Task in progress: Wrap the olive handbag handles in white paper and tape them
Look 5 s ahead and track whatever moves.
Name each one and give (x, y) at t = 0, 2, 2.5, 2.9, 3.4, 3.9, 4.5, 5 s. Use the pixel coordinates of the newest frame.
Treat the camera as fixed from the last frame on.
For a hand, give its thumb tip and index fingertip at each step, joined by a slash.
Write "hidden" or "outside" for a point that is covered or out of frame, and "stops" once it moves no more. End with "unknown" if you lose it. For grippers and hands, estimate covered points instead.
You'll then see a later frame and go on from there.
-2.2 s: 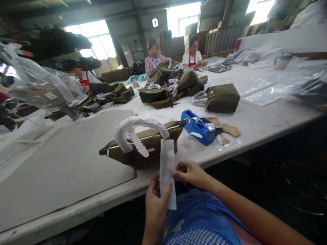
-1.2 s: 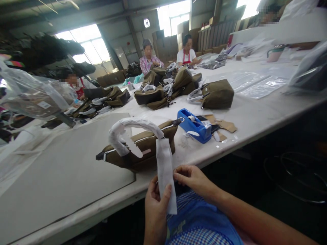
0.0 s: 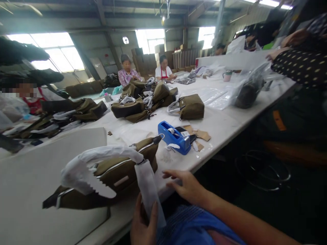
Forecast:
olive handbag with wrapped handles and paper-sleeved strap: (107, 180) hidden hidden hidden (113, 166) (110, 170) (112, 169) (114, 172)
brown cardboard hang tag: hidden (194, 122) (191, 122) (195, 121) (221, 109) (188, 144) (169, 174) (150, 181)
right hand: (166, 183)/(161, 173) (195, 127)/(193, 126) (193, 126)/(193, 126) (194, 127)/(197, 126) (217, 113)/(222, 113) (187, 149)/(187, 147) (177, 182)/(174, 164) (134, 174)/(136, 175)

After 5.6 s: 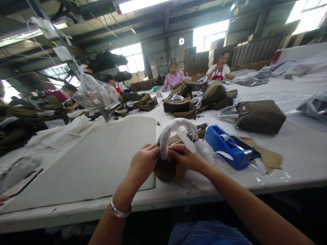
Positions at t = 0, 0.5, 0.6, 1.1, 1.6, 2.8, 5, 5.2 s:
olive handbag with wrapped handles and paper-sleeved strap: (174, 153) (171, 155) (171, 156) (171, 154) (171, 154) (171, 154) (177, 168) (187, 177)
brown cardboard hang tag: (180, 170) (184, 168) (182, 175) (186, 176) (176, 168) (176, 165) (167, 183) (168, 182)
left hand: (159, 153)/(165, 151) (148, 160)/(148, 158) (150, 160)/(149, 159) (163, 160)/(165, 158) (170, 162)/(172, 158) (174, 162)/(177, 159) (146, 154)/(147, 152) (155, 162)/(155, 174)
right hand: (168, 153)/(165, 155) (184, 161)/(179, 154) (182, 163)/(179, 156) (184, 165)/(181, 166) (179, 159)/(179, 157) (178, 158)/(178, 156) (204, 137)/(201, 141) (206, 147)/(209, 153)

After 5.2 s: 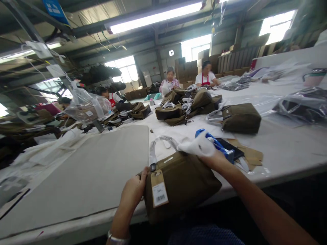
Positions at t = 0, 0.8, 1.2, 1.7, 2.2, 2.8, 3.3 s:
olive handbag with wrapped handles and paper-sleeved strap: (179, 182) (177, 187) (176, 183) (174, 183) (175, 144) (245, 96) (245, 96)
left hand: (145, 169)/(147, 182) (180, 181)/(178, 168) (179, 182)/(177, 169) (159, 185)/(159, 174) unknown
right hand: (194, 151)/(198, 157) (172, 190)/(173, 172) (173, 185)/(174, 171) (194, 179)/(195, 164) (230, 141)/(234, 121) (242, 204)/(237, 209) (210, 217)/(199, 209)

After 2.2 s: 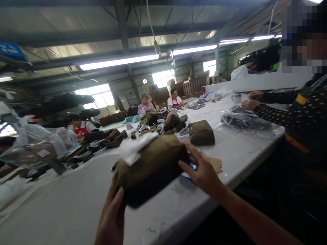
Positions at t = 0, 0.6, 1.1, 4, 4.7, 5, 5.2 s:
olive handbag with wrapped handles and paper-sleeved strap: (152, 170) (199, 117) stops
white serrated paper strip: hidden hidden hidden (148, 187) (151, 192) (154, 194) (156, 195)
right hand: (181, 163)/(182, 145) (211, 219)/(210, 227) outside/(186, 243) (165, 228)/(165, 230) (145, 190)/(151, 194) (149, 191)/(154, 197) (153, 194)/(155, 199)

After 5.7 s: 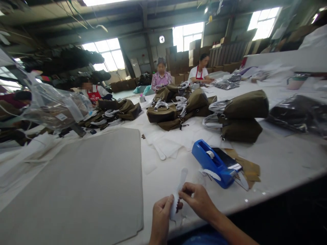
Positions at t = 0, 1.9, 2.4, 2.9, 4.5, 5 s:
white serrated paper strip: (178, 193) (168, 150) hidden hidden hidden hidden
olive handbag with wrapped handles: (161, 114) (156, 108) (164, 171) (163, 205) (166, 196) (165, 199)
right hand: (179, 192)/(180, 198) (162, 104)/(164, 104) (181, 176)/(181, 174) (200, 220)/(185, 200) (177, 174)/(177, 174) (185, 172)/(180, 172)

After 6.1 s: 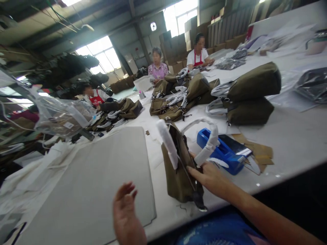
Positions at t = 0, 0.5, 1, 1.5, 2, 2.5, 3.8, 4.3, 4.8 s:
olive handbag with wrapped handles: (180, 167) (171, 181) (164, 177) (172, 191) (179, 191) (184, 199) (173, 191) stops
right hand: (187, 167)/(179, 159) (182, 192)/(173, 173) (184, 180)/(182, 186) (178, 206)/(181, 213) (180, 209)/(182, 216) (199, 209)/(193, 213) (173, 176)/(164, 161) (174, 179)/(164, 165) (178, 172)/(165, 161)

